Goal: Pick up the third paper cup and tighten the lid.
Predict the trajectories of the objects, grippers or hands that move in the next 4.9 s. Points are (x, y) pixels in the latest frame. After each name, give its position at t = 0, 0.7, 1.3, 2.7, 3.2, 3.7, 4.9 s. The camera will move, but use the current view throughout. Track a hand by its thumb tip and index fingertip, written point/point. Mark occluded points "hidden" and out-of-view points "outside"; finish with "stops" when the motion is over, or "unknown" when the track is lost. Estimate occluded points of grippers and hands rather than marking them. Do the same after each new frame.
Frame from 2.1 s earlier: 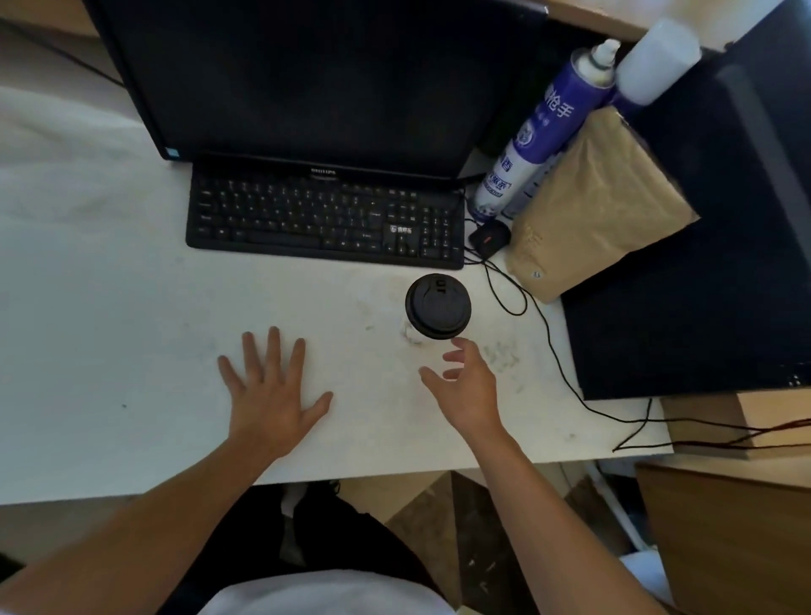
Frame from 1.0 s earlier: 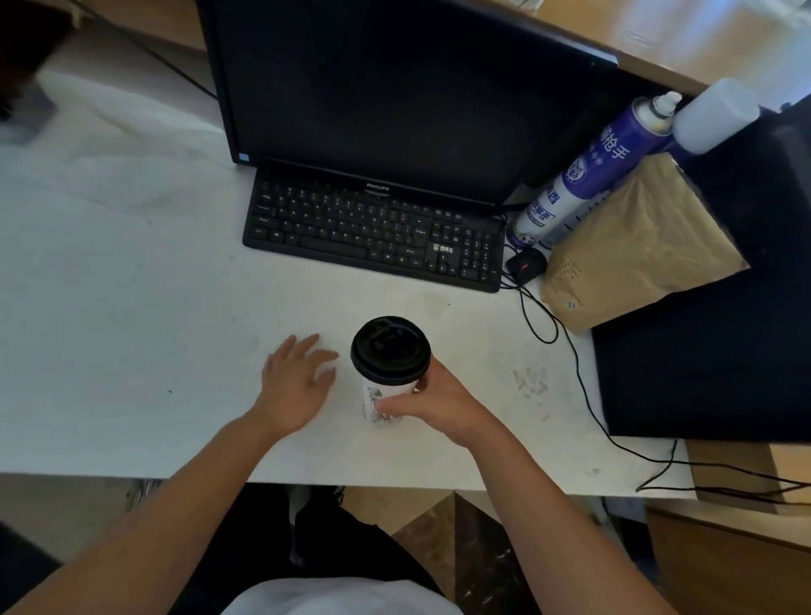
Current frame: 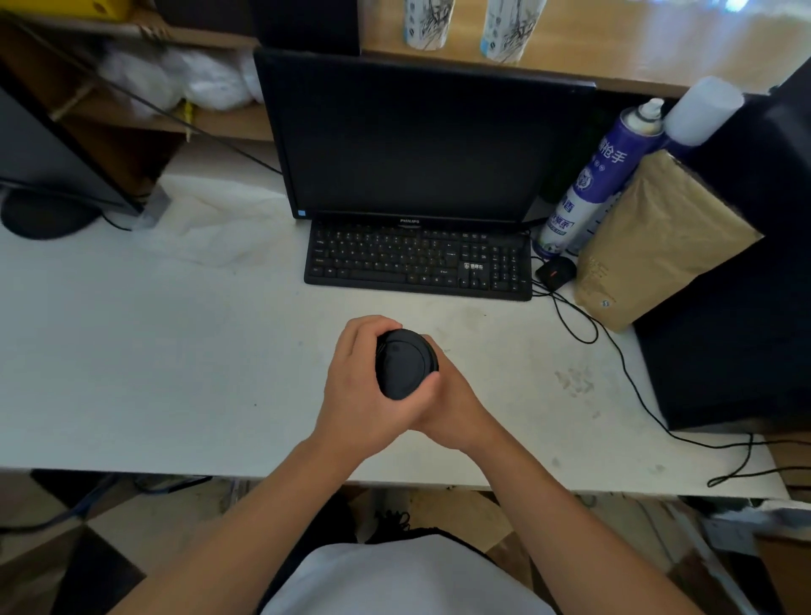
white printed paper cup with black lid: (405, 372) (408, 410) (411, 389) (418, 380) (407, 370) (401, 353) (391, 355)
left hand: (433, 377)/(402, 326) (411, 384)/(412, 338) (419, 380)/(417, 308) (431, 347)/(422, 296) (422, 348)/(406, 283) (421, 332)/(399, 282) (419, 308)/(371, 274)
right hand: (371, 404)/(382, 344) (397, 433)/(371, 379) (387, 409)/(379, 352) (390, 390)/(394, 328) (372, 376)/(380, 324) (362, 366)/(384, 310) (359, 363)/(353, 328)

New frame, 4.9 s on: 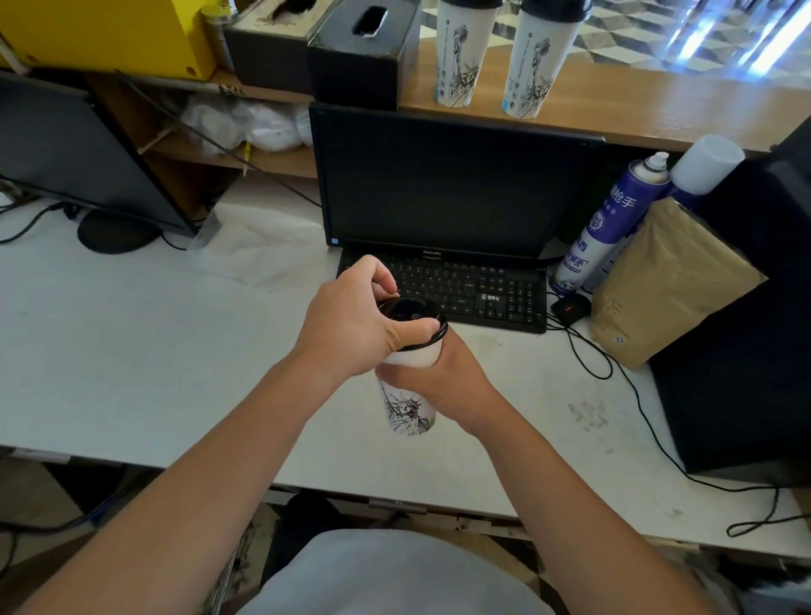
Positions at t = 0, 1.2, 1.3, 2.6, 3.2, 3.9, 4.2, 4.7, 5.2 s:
white printed paper cup with black lid: (409, 363) (408, 360) (407, 360) (415, 350) (413, 348) (404, 361) (406, 347) (418, 314) (418, 266)
left hand: (437, 320)/(396, 289) (410, 320)/(405, 268) (411, 322)/(407, 272) (399, 316)/(393, 272) (400, 404)/(402, 350) (360, 322)/(399, 328) (346, 366)/(338, 359) (348, 407)/(311, 383) (348, 406)/(311, 382)
right hand: (379, 368)/(376, 336) (385, 371)/(391, 317) (385, 372)/(391, 320) (395, 357)/(391, 319) (388, 364)/(404, 314) (379, 393)/(396, 328) (380, 375)/(403, 314) (415, 345)/(407, 288) (417, 297)/(387, 267)

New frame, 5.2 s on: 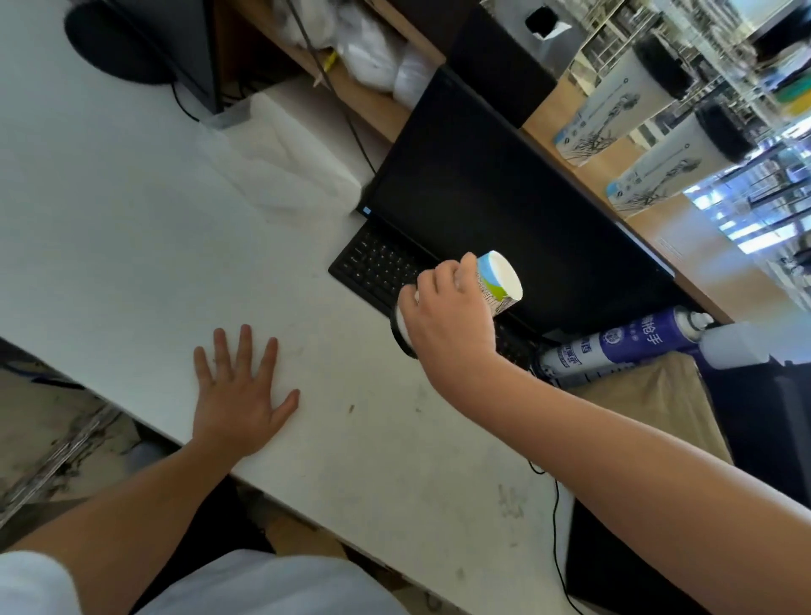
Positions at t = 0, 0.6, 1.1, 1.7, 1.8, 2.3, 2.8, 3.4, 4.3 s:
white printed paper cup with black lid: (459, 301) (436, 339) (439, 338) (452, 356) (443, 363) (443, 361) (572, 382) (687, 321) (735, 223)
left hand: (296, 390)/(267, 343) (295, 388)/(267, 341) (295, 387)/(262, 337) (284, 399)/(265, 336) (284, 398)/(272, 337) (409, 418)/(436, 354) (543, 425)/(565, 372) (670, 363)/(680, 303) (720, 263)/(715, 216)
right hand: (441, 331)/(425, 283) (437, 372)/(414, 329) (422, 362)/(417, 322) (414, 360)/(468, 326) (407, 371)/(458, 336) (416, 370)/(450, 331) (553, 393)/(579, 347) (679, 331)/(700, 298) (729, 231)/(734, 218)

